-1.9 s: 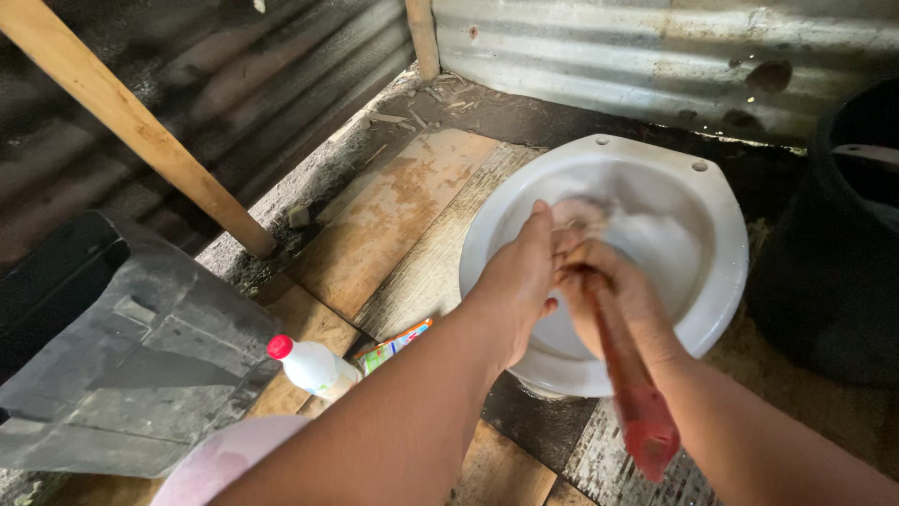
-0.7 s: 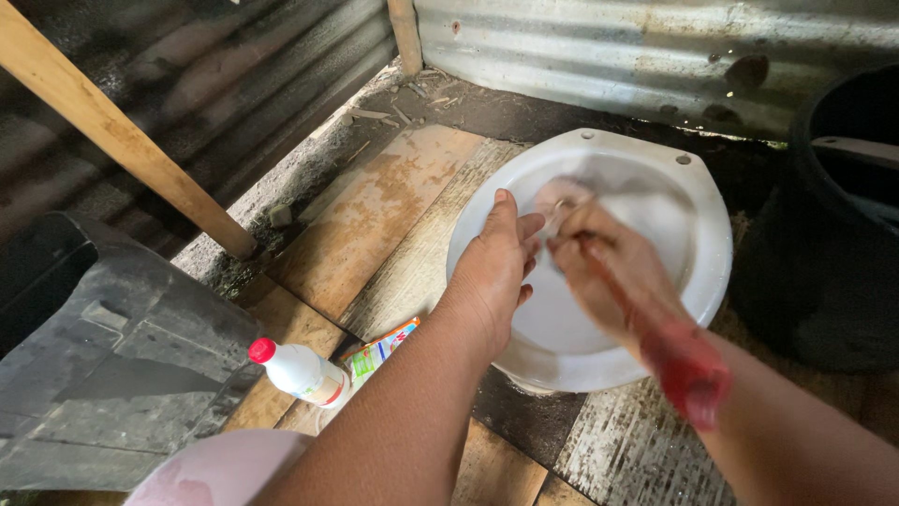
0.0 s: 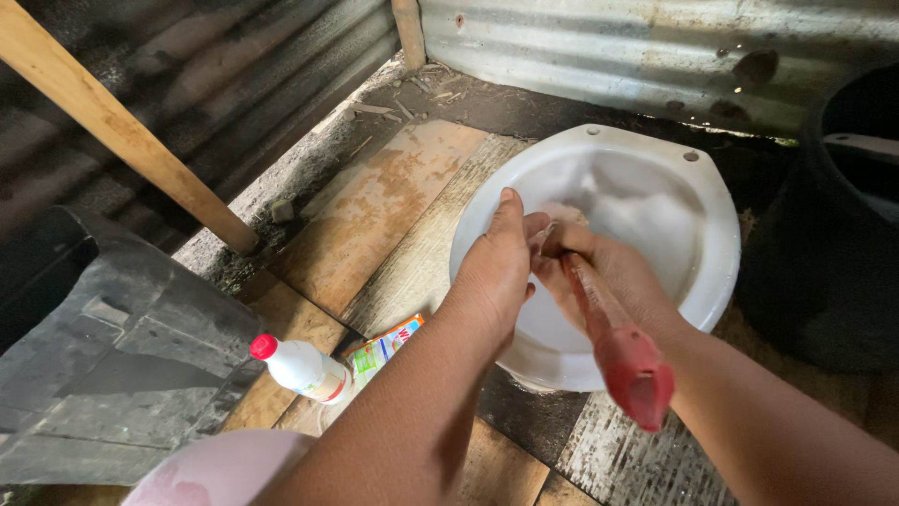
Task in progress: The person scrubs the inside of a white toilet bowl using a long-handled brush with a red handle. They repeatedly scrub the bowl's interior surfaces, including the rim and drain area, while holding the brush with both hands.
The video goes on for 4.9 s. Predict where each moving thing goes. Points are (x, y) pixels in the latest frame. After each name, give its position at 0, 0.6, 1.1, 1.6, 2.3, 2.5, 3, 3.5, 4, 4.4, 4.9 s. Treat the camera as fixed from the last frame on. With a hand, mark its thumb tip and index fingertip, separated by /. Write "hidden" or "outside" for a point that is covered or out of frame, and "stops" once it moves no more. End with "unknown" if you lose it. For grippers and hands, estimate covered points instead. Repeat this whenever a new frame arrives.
toilet brush with long red-orange handle: (583, 281) (616, 241) (593, 280) (587, 373) (655, 347) (682, 272) (665, 305) (685, 289) (681, 279) (674, 281) (671, 293)
left hand: (507, 195)/(549, 220) (513, 188)/(556, 212) (510, 189)/(551, 211) (509, 201)/(551, 224) (569, 220)/(610, 249) (567, 216)/(615, 244) (562, 207)/(615, 234) (557, 204)/(608, 228) stops
right hand: (567, 242)/(559, 245) (562, 232)/(561, 240) (542, 269)/(542, 271) (557, 371)/(564, 360) (627, 339)/(638, 339) (616, 295)/(632, 305) (611, 303)/(623, 309) (637, 325)/(639, 328) (636, 296)/(641, 303) (644, 295)/(644, 293) (643, 285)/(646, 287)

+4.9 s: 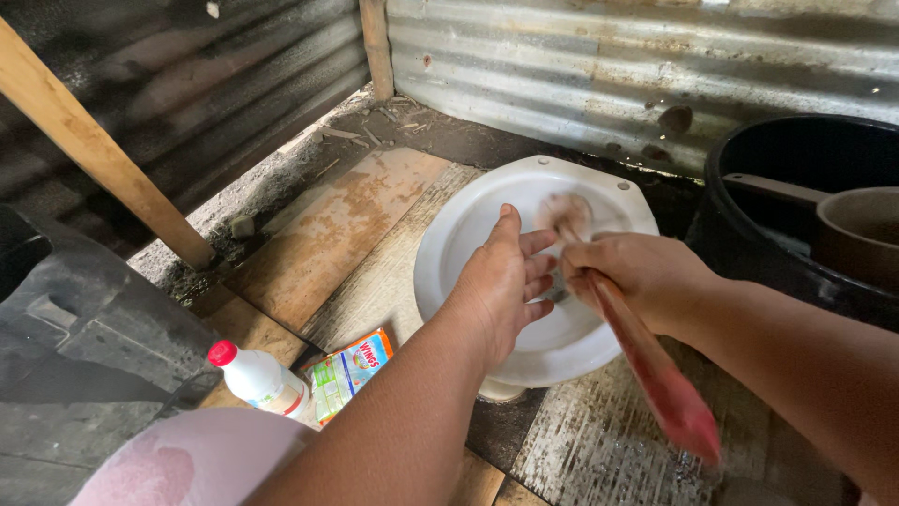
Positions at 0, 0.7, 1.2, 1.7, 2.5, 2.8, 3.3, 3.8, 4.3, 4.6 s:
toilet brush with long red-orange handle: (607, 298) (560, 293) (554, 326) (543, 255) (504, 259) (516, 258) (532, 249) (500, 226) (409, 209) (402, 201)
left hand: (506, 211)/(550, 237) (492, 210)/(541, 235) (456, 206)/(501, 230) (452, 210)/(496, 233) (473, 216)/(497, 232) (453, 200)/(504, 226) (462, 205)/(505, 227) (536, 225)/(525, 220) (436, 177)/(460, 215) (428, 173)/(444, 210)
right hand: (584, 290)/(586, 292) (565, 312)/(546, 309) (546, 332)/(545, 334) (504, 274)/(501, 277) (514, 284)/(527, 293) (484, 276)/(479, 269) (505, 274)/(506, 272) (505, 283)/(504, 272) (546, 240)/(541, 245) (553, 239)/(548, 246)

